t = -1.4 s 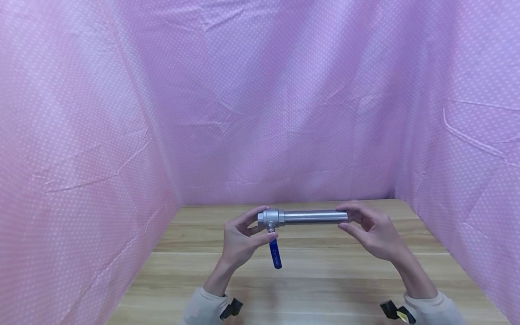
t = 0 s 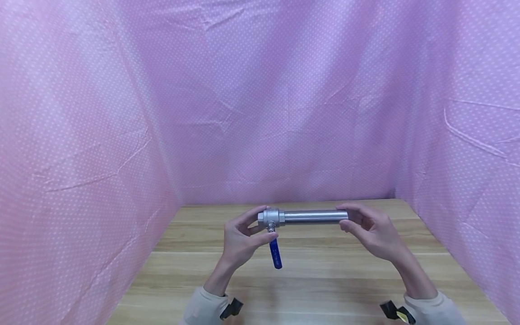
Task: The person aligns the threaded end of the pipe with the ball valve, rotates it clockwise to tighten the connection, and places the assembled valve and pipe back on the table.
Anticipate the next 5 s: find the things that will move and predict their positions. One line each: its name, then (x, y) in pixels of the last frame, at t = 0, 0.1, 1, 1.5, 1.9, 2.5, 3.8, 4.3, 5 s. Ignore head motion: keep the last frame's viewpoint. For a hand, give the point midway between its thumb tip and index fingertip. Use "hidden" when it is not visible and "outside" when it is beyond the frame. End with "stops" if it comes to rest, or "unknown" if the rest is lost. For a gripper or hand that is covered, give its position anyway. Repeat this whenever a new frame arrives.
steel pipe with blue-handled ball valve: (301, 218) (301, 217) (300, 217) (301, 217) (301, 218) (303, 218) (300, 225) (301, 232) (301, 244)
left hand: (270, 223) (270, 223) (270, 223) (270, 223) (271, 224) (273, 225) (274, 231) (278, 237) (281, 250)
right hand: (340, 221) (340, 220) (341, 221) (338, 220) (338, 222) (340, 224) (330, 228) (329, 233) (327, 248)

